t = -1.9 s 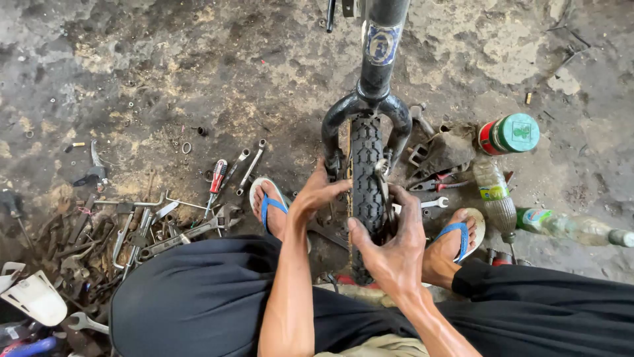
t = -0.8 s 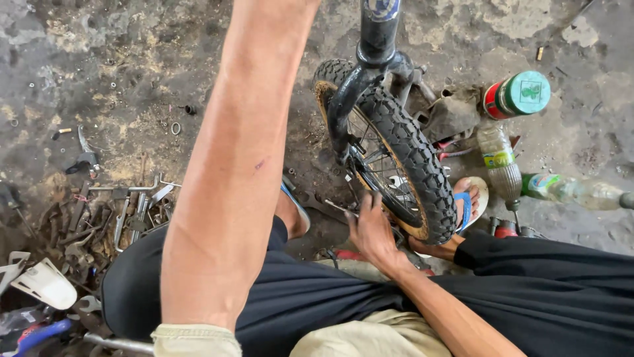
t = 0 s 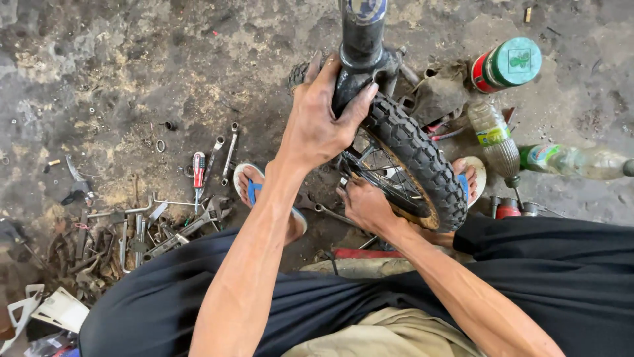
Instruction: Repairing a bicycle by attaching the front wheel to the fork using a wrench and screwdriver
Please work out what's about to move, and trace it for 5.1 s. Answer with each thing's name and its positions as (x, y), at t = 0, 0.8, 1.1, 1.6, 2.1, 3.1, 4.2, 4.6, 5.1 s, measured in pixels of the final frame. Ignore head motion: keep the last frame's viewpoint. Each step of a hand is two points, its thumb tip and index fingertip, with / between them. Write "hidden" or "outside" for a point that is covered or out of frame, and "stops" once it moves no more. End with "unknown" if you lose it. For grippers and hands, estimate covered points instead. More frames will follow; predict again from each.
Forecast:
small black bicycle with knobby front wheel: (365, 84) (342, 86) (345, 87) (359, 83) (355, 96) (323, 92) (329, 83) (328, 85) (320, 82)
long offset ring wrench: (346, 188) (344, 202) (344, 189) (349, 190) (354, 191) (352, 206) (322, 220) stops
silver combination wrench: hidden hidden hidden hidden hidden hidden (352, 267) (453, 206) (387, 165)
left hand: (373, 90)/(369, 62) (351, 92)/(343, 58) (354, 91)/(347, 61) (370, 89)/(359, 67) (366, 102)/(350, 78) (338, 103)/(317, 89) (343, 93)/(342, 70) (337, 94)/(329, 86) (330, 90)/(324, 83)
right hand: (340, 192)/(350, 194) (357, 224)/(350, 205) (354, 211)/(353, 202) (363, 214)/(362, 214) (362, 231)/(376, 229) (351, 220)/(362, 223) (370, 266)/(361, 257) (470, 224)/(445, 211) (387, 177)/(383, 161)

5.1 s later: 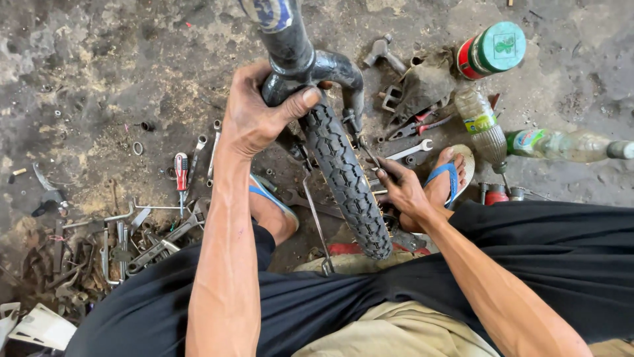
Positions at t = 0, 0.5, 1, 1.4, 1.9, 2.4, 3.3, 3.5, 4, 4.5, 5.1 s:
small black bicycle with knobby front wheel: (305, 83) (302, 95) (309, 97) (317, 96) (342, 100) (338, 95) (338, 98) (340, 93) (336, 78) stops
silver combination wrench: (376, 162) (371, 165) (365, 171) (367, 166) (377, 176) (386, 186) hidden hidden hidden hidden hidden
left hand: (317, 92)/(310, 84) (317, 102)/(319, 83) (332, 111)/(317, 90) (337, 110)/(319, 89) (361, 119)/(342, 95) (357, 113)/(342, 91) (354, 103)/(338, 94) (353, 101)/(339, 85) (346, 78)/(335, 55) (342, 76)/(329, 54) (356, 76)/(341, 54)
right hand: (377, 174)/(372, 157) (389, 189)/(367, 157) (372, 174)/(368, 193) (376, 174)/(378, 200) (382, 184)/(382, 199) (388, 187)/(383, 189) (403, 194)/(407, 198) (416, 172)/(408, 170) (346, 157)/(378, 109) (353, 150)/(378, 116) (362, 178)/(379, 103)

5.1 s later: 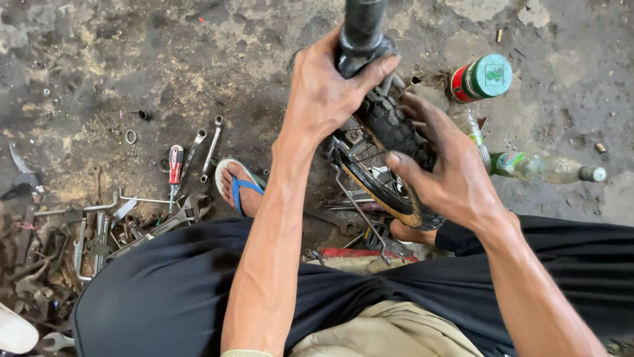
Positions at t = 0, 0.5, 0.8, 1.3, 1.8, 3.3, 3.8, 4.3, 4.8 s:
small black bicycle with knobby front wheel: (367, 67) (322, 71) (299, 80) (304, 80) (364, 61) (384, 56) (367, 51) (366, 60) (401, 75)
long offset ring wrench: (361, 213) (361, 213) (361, 213) (361, 213) (361, 213) (338, 200) (329, 191) (333, 189) (351, 203)
left hand: (393, 64)/(377, 47) (350, 80)/(349, 47) (321, 87)/(316, 59) (333, 87)/(327, 61) (386, 70)/(387, 45) (404, 53)/(394, 36) (384, 47)/(377, 31) (383, 64)/(379, 40) (414, 77)/(411, 48)
right hand: (388, 159)/(406, 94) (354, 213)/(382, 165) (339, 223)/(360, 174) (342, 226)/(367, 178) (419, 148)/(400, 148) (333, 206)/(343, 215) (324, 188)/(325, 196) (323, 189)/(323, 208) (353, 204)/(354, 227)

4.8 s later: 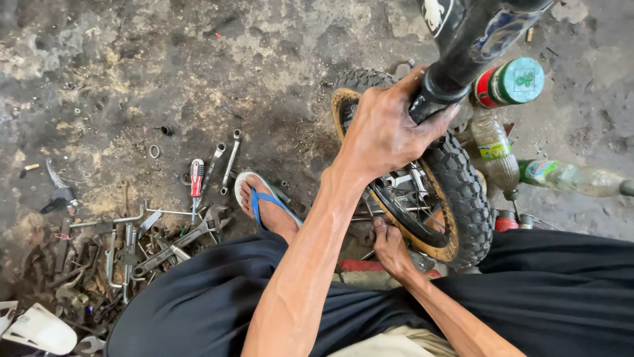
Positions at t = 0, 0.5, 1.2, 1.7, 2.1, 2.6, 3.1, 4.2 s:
small black bicycle with knobby front wheel: (434, 107) (436, 111) (450, 81) (435, 102) (416, 100) (405, 98) (407, 98) (393, 95)
long offset ring wrench: (374, 218) (390, 235) (365, 206) (395, 239) (385, 243) stops
Le Minerale plastic bottle: (575, 178) (575, 178) (575, 178) (575, 178) (575, 178) (572, 174) hidden (320, 242)
left hand: (448, 110)/(445, 79) (453, 124)/(450, 91) (460, 93)/(463, 68) (446, 114)/(450, 85) (428, 110)/(446, 74) (418, 106)/(430, 76) (418, 108)/(435, 73) (409, 106)/(421, 71)
right hand: (377, 219)/(378, 242) (388, 237)/(389, 256) (355, 201)/(353, 209) (381, 242)/(395, 256) (441, 281)/(431, 259) (553, 165)/(589, 173) unknown

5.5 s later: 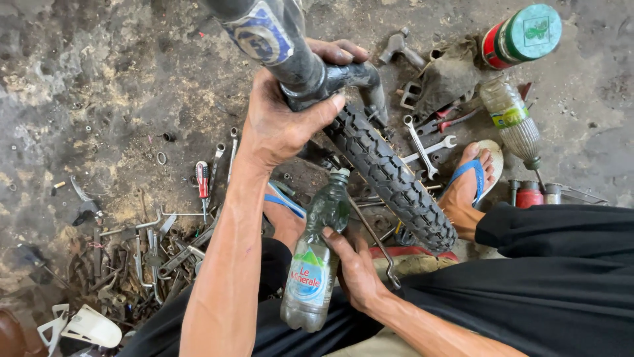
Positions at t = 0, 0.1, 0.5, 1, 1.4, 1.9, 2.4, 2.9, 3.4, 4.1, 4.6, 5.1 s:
small black bicycle with knobby front wheel: (322, 89) (323, 88) (324, 89) (323, 87) (322, 83) (309, 93) (323, 94) (356, 81) (358, 81) (399, 82) (371, 71) (368, 66)
long offset ring wrench: (371, 234) (371, 234) (371, 234) (371, 234) (371, 234) (371, 234) (371, 234) (371, 234) (387, 219) (390, 227) (381, 203) (366, 189)
Le Minerale plastic bottle: (317, 253) (320, 253) (323, 256) (328, 256) (319, 262) outside (585, 100) (604, 98) stops
left hand: (345, 97)/(345, 63) (345, 98)/(344, 62) (347, 97)/(343, 62) (345, 97)/(341, 60) (345, 89)/(344, 54) (336, 100)/(335, 65) (349, 102)/(351, 66) (382, 94)/(394, 56) (369, 96)/(391, 62) (416, 111)/(437, 81) (385, 86)/(402, 58) (386, 75)/(398, 47)
right hand: (328, 230)/(324, 218) (330, 231)/(325, 219) (333, 233)/(326, 224) (336, 233)/(326, 226) (320, 261)/(325, 235) outside (590, 97)/(621, 117) (406, 262)/(403, 238) (389, 215)/(401, 218) (397, 227)/(390, 231) (383, 211)/(380, 205) (361, 203)/(365, 193)

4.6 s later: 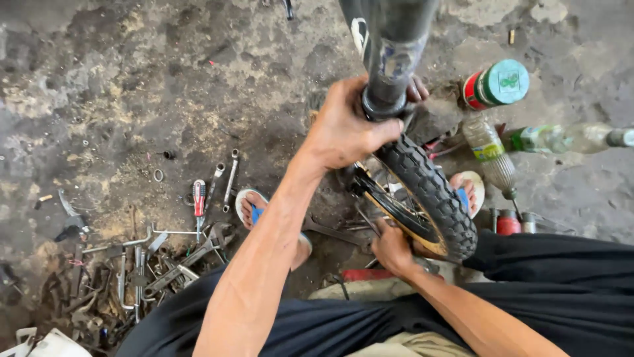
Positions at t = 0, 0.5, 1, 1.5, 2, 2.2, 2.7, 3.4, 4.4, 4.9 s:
small black bicycle with knobby front wheel: (386, 111) (384, 107) (390, 113) (398, 110) (400, 103) (398, 104) stops
long offset ring wrench: (372, 226) (360, 212) (390, 217) (387, 205) (369, 211) (376, 213) (345, 243) (347, 228) (383, 223) (367, 229)
left hand: (397, 123)/(412, 104) (398, 115)/(410, 95) (404, 121)/(422, 99) (411, 123)/(431, 100) (419, 116)/(436, 90) (413, 116)/(434, 94) (411, 118)/(415, 100) (409, 119)/(415, 99) (410, 122)/(420, 95) (406, 116)/(424, 91)
right hand: (374, 233)/(371, 228) (355, 225)/(359, 215) (394, 231)/(402, 229) (408, 231)/(420, 229) (358, 212)/(368, 207) (386, 239)/(380, 222) (337, 226)/(346, 219) (351, 239)/(354, 231) (382, 226)/(390, 228) (391, 244)/(379, 226)

